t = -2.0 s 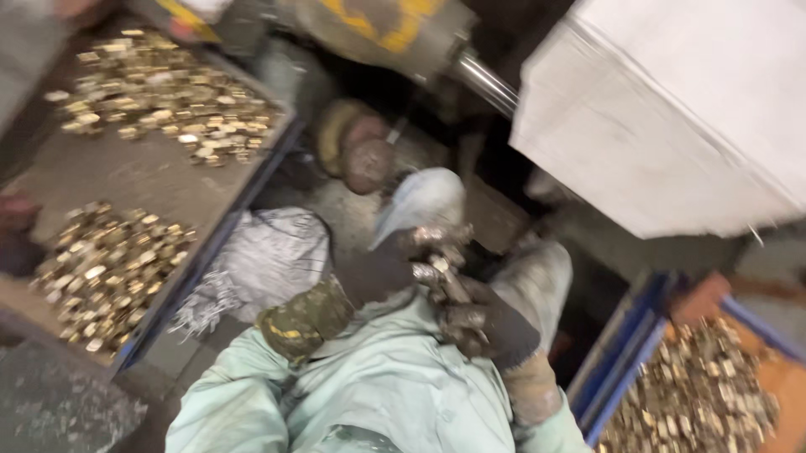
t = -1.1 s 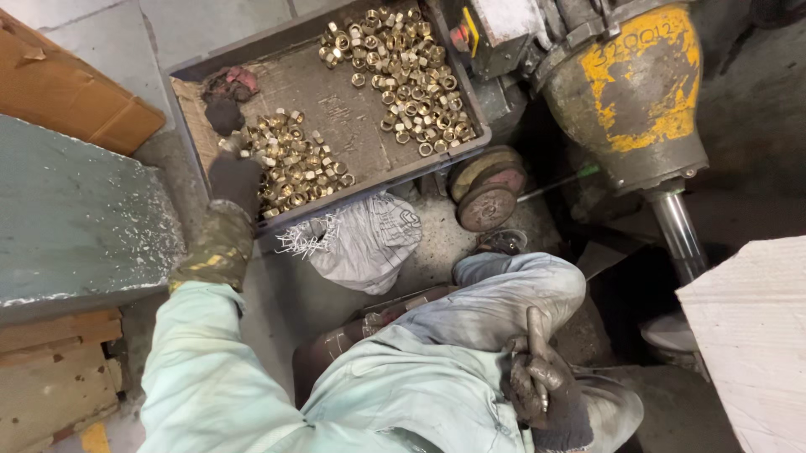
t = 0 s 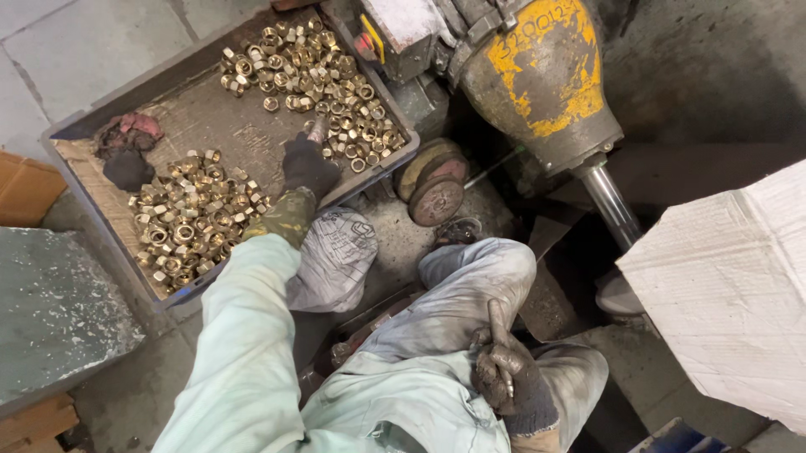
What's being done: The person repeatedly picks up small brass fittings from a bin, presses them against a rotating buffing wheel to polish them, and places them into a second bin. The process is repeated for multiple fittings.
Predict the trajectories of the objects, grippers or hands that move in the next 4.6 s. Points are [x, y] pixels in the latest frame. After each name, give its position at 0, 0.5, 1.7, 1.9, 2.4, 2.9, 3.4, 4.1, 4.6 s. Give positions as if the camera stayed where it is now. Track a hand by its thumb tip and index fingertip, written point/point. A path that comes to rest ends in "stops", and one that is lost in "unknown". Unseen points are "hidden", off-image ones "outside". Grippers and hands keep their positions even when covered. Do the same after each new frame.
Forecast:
wooden holding stick: [499, 327] [497, 326] [497, 326] [495, 326] [496, 326] [497, 324] [496, 321] [478, 294] [465, 287]
handful of brass fittings: hidden hidden hidden hidden hidden [288, 150] [271, 159] [387, 236] [425, 287]
left hand: [336, 162]/[319, 113] [329, 172]/[319, 123] [322, 167]/[323, 126] [317, 165]/[313, 124] [324, 164]/[316, 152] [283, 147]/[268, 130] [238, 157]/[266, 145] [377, 208]/[395, 206] [444, 287]/[465, 267]
right hand: [500, 351]/[482, 314] [497, 348]/[476, 322] [495, 348]/[478, 330] [495, 347]/[477, 330] [494, 344]/[476, 329] [497, 343]/[480, 330] [493, 341]/[476, 330] [450, 316]/[456, 296] [451, 292]/[467, 263]

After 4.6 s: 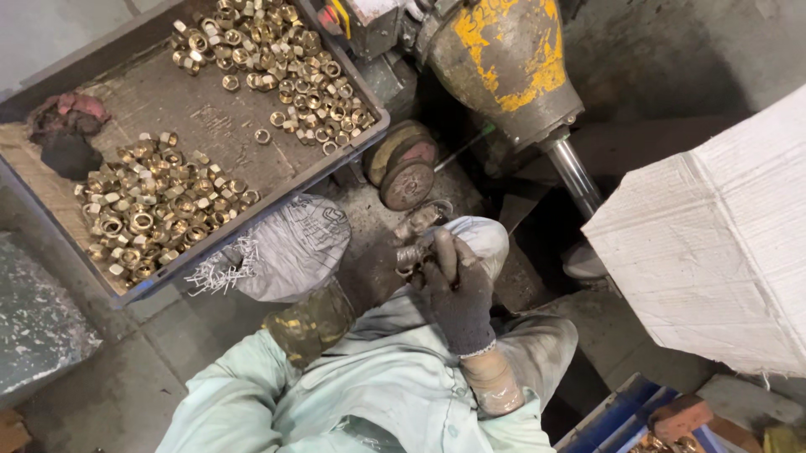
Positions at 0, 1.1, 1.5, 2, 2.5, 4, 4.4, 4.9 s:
wooden holding stick: [446, 258] [516, 287] [504, 289] [472, 301] [508, 328] [505, 374] [506, 368] [493, 379]
red polishing compound bar: [680, 418] [680, 418] [680, 418] [680, 418] [680, 418] [680, 418] [685, 417] [576, 371]
brass hex fitting: hidden hidden hidden hidden [474, 277] [522, 356] [521, 351] [508, 362]
handful of brass fittings: [407, 260] hidden hidden [399, 221] [454, 284] [501, 340] [499, 341] [480, 351]
left hand: [426, 259]/[445, 239] [276, 127]/[268, 110] [267, 118]/[260, 101] [396, 209]/[413, 196] [466, 267]/[487, 264] [521, 349]/[534, 358] [534, 348]/[539, 357] [513, 351]/[518, 359]
right hand: [433, 264]/[447, 235] [494, 300]/[498, 277] [481, 310]/[488, 283] [449, 325]/[456, 293] [483, 343]/[497, 316] [574, 421]/[588, 407] [671, 405]/[699, 434] [586, 377]/[588, 349]

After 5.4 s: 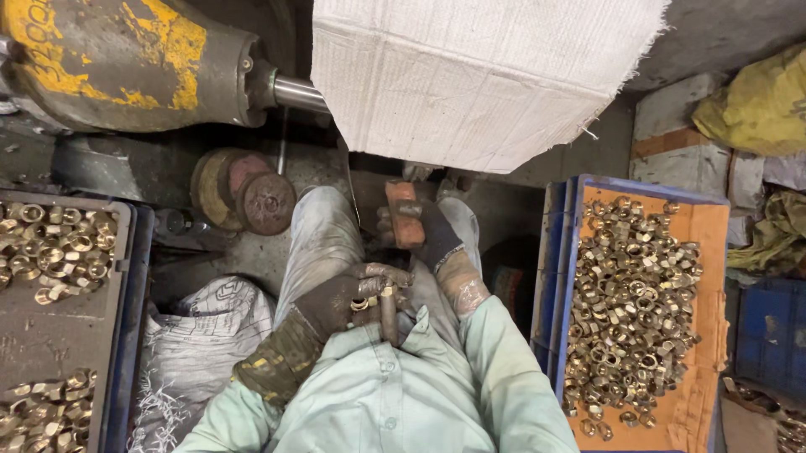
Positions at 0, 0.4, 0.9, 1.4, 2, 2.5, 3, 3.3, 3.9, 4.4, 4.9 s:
wooden holding stick: [389, 317] [391, 318] [396, 312] [406, 254] [413, 272] [405, 245] [401, 203] stops
red polishing compound bar: [404, 214] [425, 223] [608, 185] [587, 193] stops
brass hex fitting: [387, 291] [389, 293] [394, 284] [390, 226] [404, 246] [403, 216] hidden hidden hidden hidden hidden
handful of brass fittings: [361, 303] [364, 305] [369, 302] [374, 256] [347, 252] [377, 239] hidden hidden hidden hidden hidden
left hand: [387, 288]/[408, 283] [387, 286]/[410, 283] [392, 278]/[412, 271] [374, 226]/[396, 212] [355, 209]/[372, 200] [394, 213]/[411, 218] [384, 185]/[397, 198] [398, 183]/[411, 188] [388, 192]/[402, 201] stops
right hand: [408, 205]/[393, 198] [425, 217]/[413, 204] [580, 183]/[617, 180] [452, 262]/[452, 235] [422, 305]/[404, 263] [397, 267]/[389, 266] [391, 205]/[391, 205] [394, 200]/[394, 192] [405, 201]/[399, 200] [412, 199]/[402, 203] [396, 205]/[392, 198]

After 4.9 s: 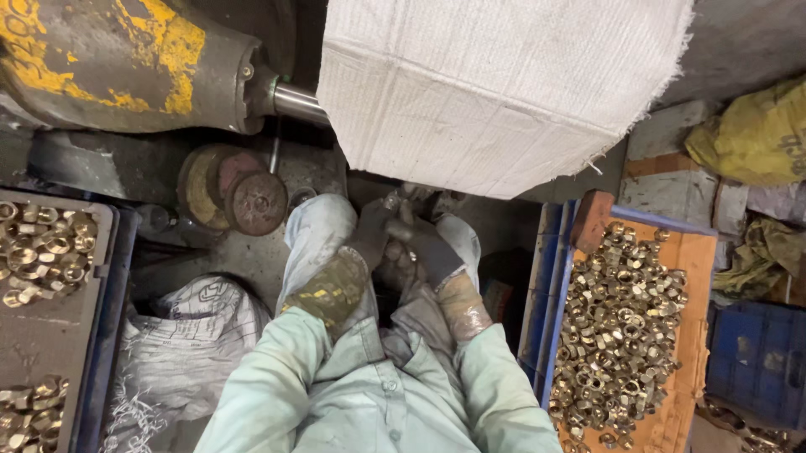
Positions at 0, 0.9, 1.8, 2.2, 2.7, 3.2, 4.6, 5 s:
right hand: [399, 225]/[396, 217] [397, 227]/[393, 219] [418, 225]/[402, 226] [408, 219]/[403, 222] [412, 223]/[408, 229] [418, 223]/[407, 226] [413, 227]/[405, 227] [403, 229]/[398, 228]

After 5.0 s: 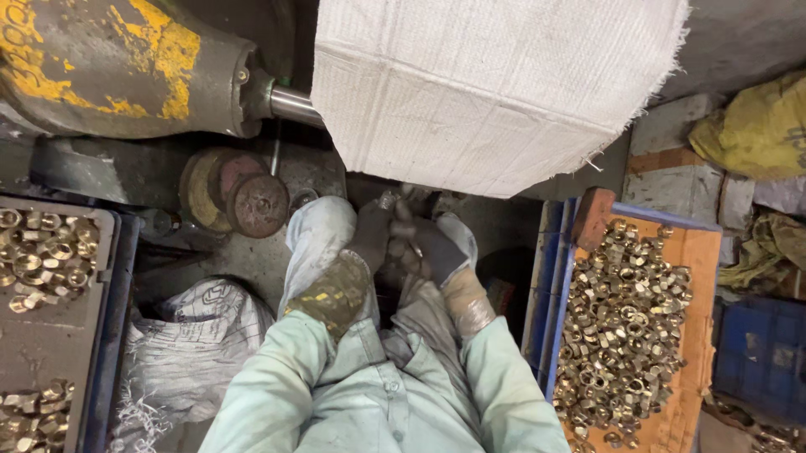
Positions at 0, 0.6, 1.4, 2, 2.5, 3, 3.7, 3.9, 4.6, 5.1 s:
wooden holding stick: [404, 216] [409, 215] [393, 331] [394, 330] [395, 333] [395, 334] [409, 232] [412, 215] [405, 262] [403, 327]
brass hex fitting: hidden hidden [391, 300] [392, 300] [394, 299] [390, 303] [403, 207] [405, 191] [402, 231] [401, 296]
handful of brass fittings: hidden hidden hidden hidden hidden [363, 326] [386, 236] [385, 240] [381, 258] [372, 321]
left hand: [393, 203]/[402, 207] [389, 195]/[403, 205] [379, 298]/[403, 287] [380, 296]/[403, 284] [382, 294]/[402, 284] [377, 296]/[401, 285] [391, 207]/[407, 230] [396, 199]/[410, 209] [393, 227]/[405, 234] [391, 293]/[414, 284]
right hand: [401, 229]/[395, 228] [413, 216]/[406, 219] [383, 370]/[368, 340] [378, 366]/[362, 327] [376, 368]/[367, 335] [373, 364]/[392, 287] [399, 243]/[398, 235] [402, 228]/[403, 224] [395, 269]/[390, 267] [382, 355]/[390, 298]

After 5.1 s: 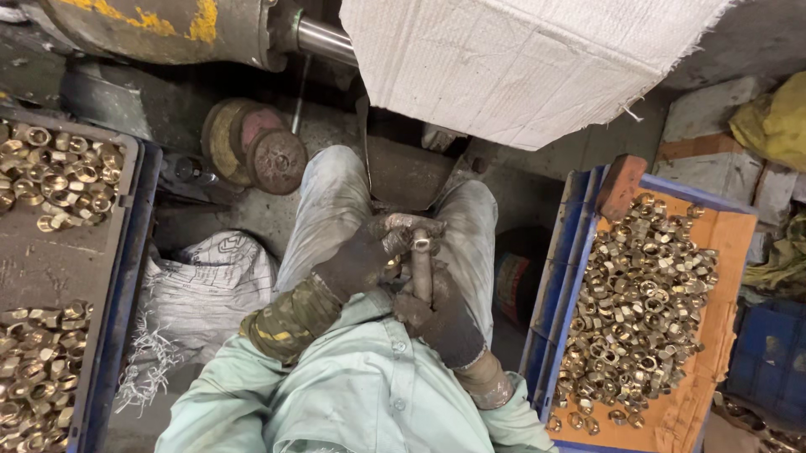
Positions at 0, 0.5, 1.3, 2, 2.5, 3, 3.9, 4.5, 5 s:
wooden holding stick: [422, 273] [421, 272] [435, 172] [437, 170] [428, 206] [342, 240] [321, 222] [329, 257] [353, 252]
brass hex fitting: [422, 242] [421, 240] hidden hidden [420, 179] [317, 222] hidden hidden hidden
handful of brass fittings: [392, 263] [391, 259] hidden hidden [392, 203] hidden hidden [208, 262] hidden
left hand: [413, 236]/[436, 230] [409, 234]/[433, 230] [423, 159]/[434, 168] [421, 152]/[434, 167] [406, 171]/[418, 190] [316, 241]/[325, 219] outside [173, 234]/[205, 205] [338, 234]/[337, 205]
right hand: [398, 296]/[411, 244] [398, 291]/[402, 260] [425, 168]/[431, 151] [445, 167]/[443, 164] [427, 224]/[418, 191] [342, 247]/[326, 247] [336, 244]/[312, 235] [340, 295]/[327, 277] [337, 279]/[329, 251]

